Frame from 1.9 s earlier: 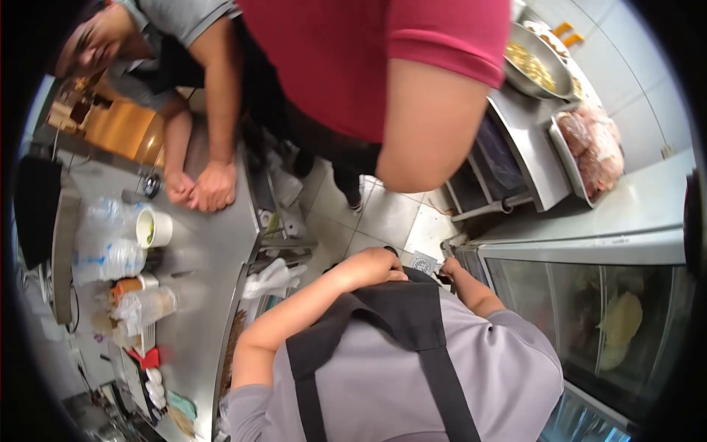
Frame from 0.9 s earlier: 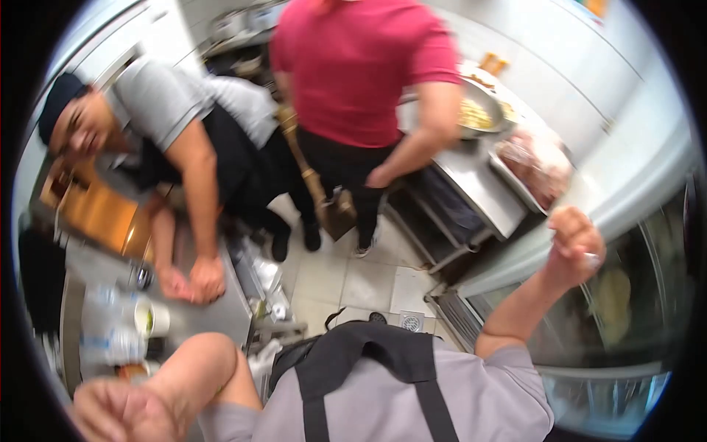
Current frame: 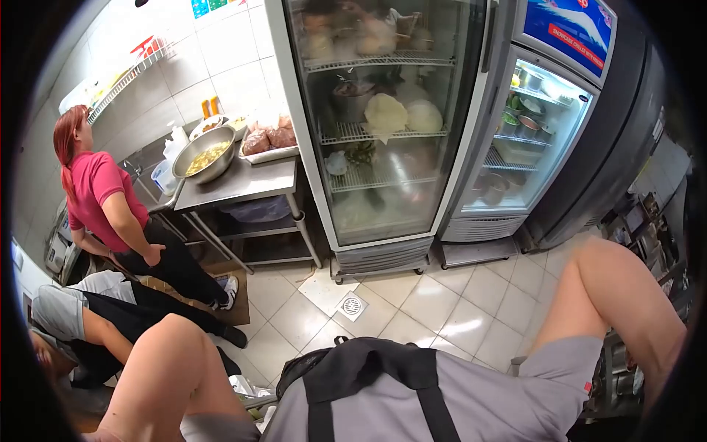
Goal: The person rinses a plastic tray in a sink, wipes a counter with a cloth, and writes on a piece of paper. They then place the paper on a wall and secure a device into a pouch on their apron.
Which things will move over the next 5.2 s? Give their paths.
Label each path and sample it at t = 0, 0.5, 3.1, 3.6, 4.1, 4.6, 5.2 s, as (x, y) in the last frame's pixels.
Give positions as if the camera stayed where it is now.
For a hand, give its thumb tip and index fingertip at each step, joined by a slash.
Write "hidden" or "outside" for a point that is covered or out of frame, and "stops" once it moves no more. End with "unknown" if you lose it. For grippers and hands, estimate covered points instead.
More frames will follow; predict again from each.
small crumpled white paper: hidden hidden hidden hidden (231, 247) (177, 233) (133, 229)

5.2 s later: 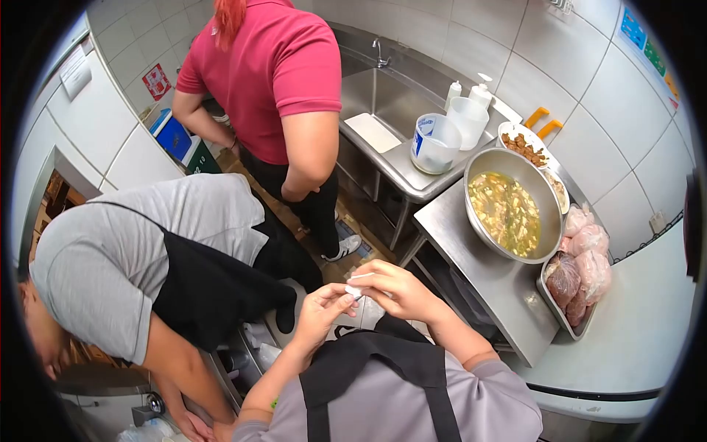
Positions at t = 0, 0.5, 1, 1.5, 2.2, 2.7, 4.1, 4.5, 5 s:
small crumpled white paper: (353, 291) (331, 195) (443, 63) (477, 16) (456, 46) (447, 67) hidden hidden hidden
left hand: (350, 296)/(351, 292) (326, 212)/(326, 210) (346, 145)/(348, 147) (370, 113)/(373, 118) (290, 69)/(298, 69) (294, 64)/(299, 66) (288, 51)/(294, 53) (291, 55)/(300, 57) (262, 68)/(265, 71)
right hand: (367, 291)/(356, 277) (336, 203)/(323, 196) (441, 76)/(441, 74) (477, 24)/(476, 21) (455, 48)/(456, 43) (441, 69)/(446, 65) (394, 63)/(396, 62) (353, 90)/(359, 93) (278, 176)/(277, 181)

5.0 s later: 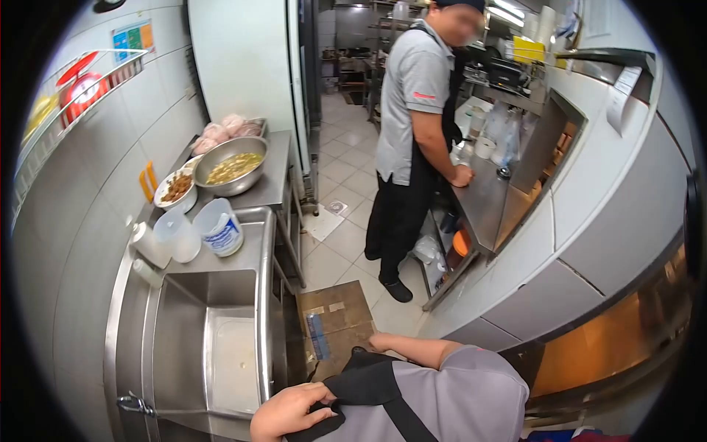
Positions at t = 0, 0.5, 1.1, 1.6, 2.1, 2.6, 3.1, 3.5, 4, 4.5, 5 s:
black electronic device with battery pack and cables: hidden hidden hidden hidden (348, 308) (336, 316) (326, 323) (334, 320) (333, 320) (328, 319) (330, 316)
left hand: (333, 414)/(327, 403) (412, 351)/(417, 334) (318, 317)/(311, 335) (325, 324)/(309, 323) (345, 348)/(354, 336) (329, 330)/(317, 314) (314, 320)/(314, 320) (327, 328)/(332, 335) (322, 332)/(328, 337) (319, 351)/(322, 343) (310, 336)/(316, 339)
right hand: (370, 350)/(373, 347) (418, 345)/(418, 345) (419, 346)/(419, 345) (404, 331)/(400, 329) (349, 280)/(341, 279) (349, 300)/(336, 298) (353, 308)/(334, 311) (353, 309)/(333, 308) (362, 322)/(321, 307) (360, 315)/(323, 298) (356, 311)/(330, 301)

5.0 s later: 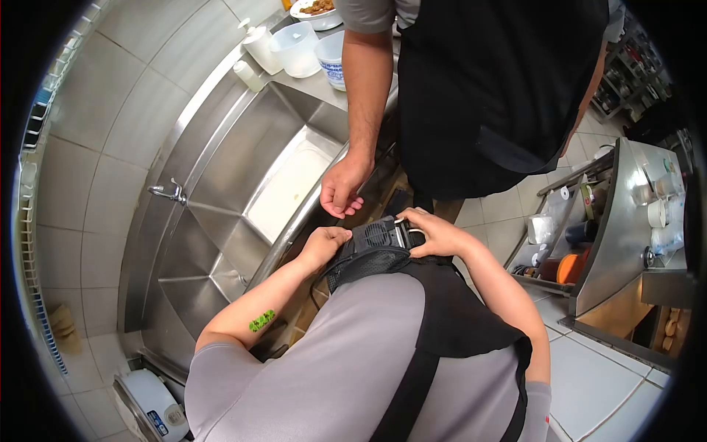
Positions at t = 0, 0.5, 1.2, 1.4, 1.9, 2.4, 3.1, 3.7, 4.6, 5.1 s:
black electronic device with battery pack and cables: (382, 235) (404, 229) (401, 240) (403, 236) (400, 226) (395, 212) (378, 201) (352, 175) (407, 167) (398, 197)
left hand: (350, 235)/(355, 241) (354, 241)/(361, 232) (369, 238)/(377, 234) (367, 237)/(381, 223) (362, 249)/(374, 244) (360, 234)/(363, 226) (316, 178)/(367, 208) (323, 187)/(370, 206) (343, 156)/(394, 198) (356, 160)/(396, 182)
right hand: (411, 255)/(398, 220) (429, 255)/(422, 222) (424, 261)/(419, 223) (429, 263)/(427, 225) (425, 263)/(430, 218) (422, 249)/(424, 202) (407, 244)/(411, 200) (413, 225)/(417, 180) (407, 249)/(402, 244) (413, 254)/(407, 234)

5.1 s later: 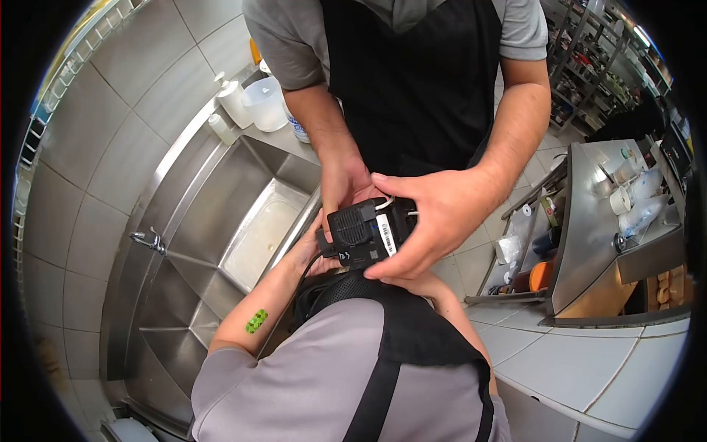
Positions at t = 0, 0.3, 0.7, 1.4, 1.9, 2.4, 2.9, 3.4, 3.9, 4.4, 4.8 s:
black electronic device with battery pack and cables: (365, 232) (363, 232) (333, 210) (324, 208) (320, 203) (310, 201) (313, 199) (323, 195) (325, 195) (342, 217) (368, 244)
left hand: (326, 203)/(361, 220) (323, 213)/(355, 225) (332, 225)/(355, 244) (329, 221)/(352, 243) (329, 220)/(351, 242) (323, 221)/(348, 241) (320, 219)/(352, 239) (320, 217)/(355, 238) (322, 216)/(357, 238) (333, 230)/(355, 249) (330, 221)/(354, 247)
right hand: (384, 280)/(376, 265) (381, 281)/(377, 274) (383, 281)/(378, 281) (382, 281)/(378, 281) (381, 281)/(377, 281) (380, 283)/(377, 282) (380, 284)/(376, 284) (378, 285)/(376, 285) (378, 284)/(375, 285) (383, 278)/(377, 279) (423, 262)/(421, 221)

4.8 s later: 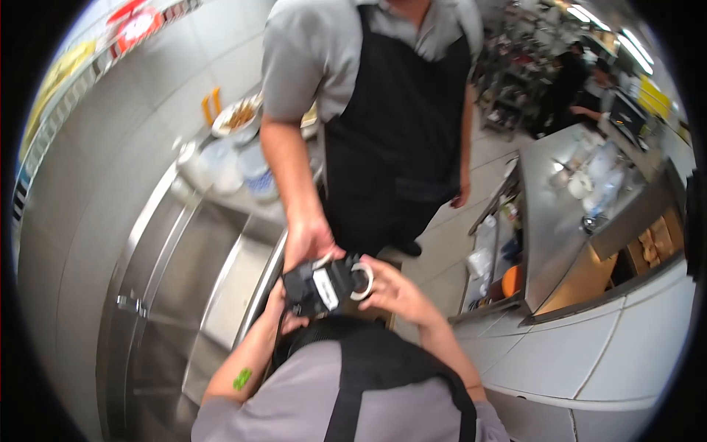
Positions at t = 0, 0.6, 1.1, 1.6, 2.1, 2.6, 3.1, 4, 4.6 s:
black electronic device with battery pack and cables: (323, 287) (338, 292) (289, 299) (251, 285) (178, 285) (178, 312) (179, 340) (191, 273) (217, 292)
left hand: (288, 272)/(315, 292) (303, 267)/(312, 283) (260, 299)/(283, 318) (222, 303)/(260, 306) (168, 321)/(185, 297) (184, 354)/(189, 329) (179, 378)/(182, 356) (191, 308)/(181, 299) (200, 311)/(220, 283)
right hand: (371, 296)/(363, 259) (372, 285)/(370, 270) (335, 330)/(307, 265) (267, 292)/(254, 268) (202, 326)/(182, 272) (210, 363)/(194, 336) (253, 374)/(262, 372) (205, 284)/(201, 260) (252, 319)/(222, 265)

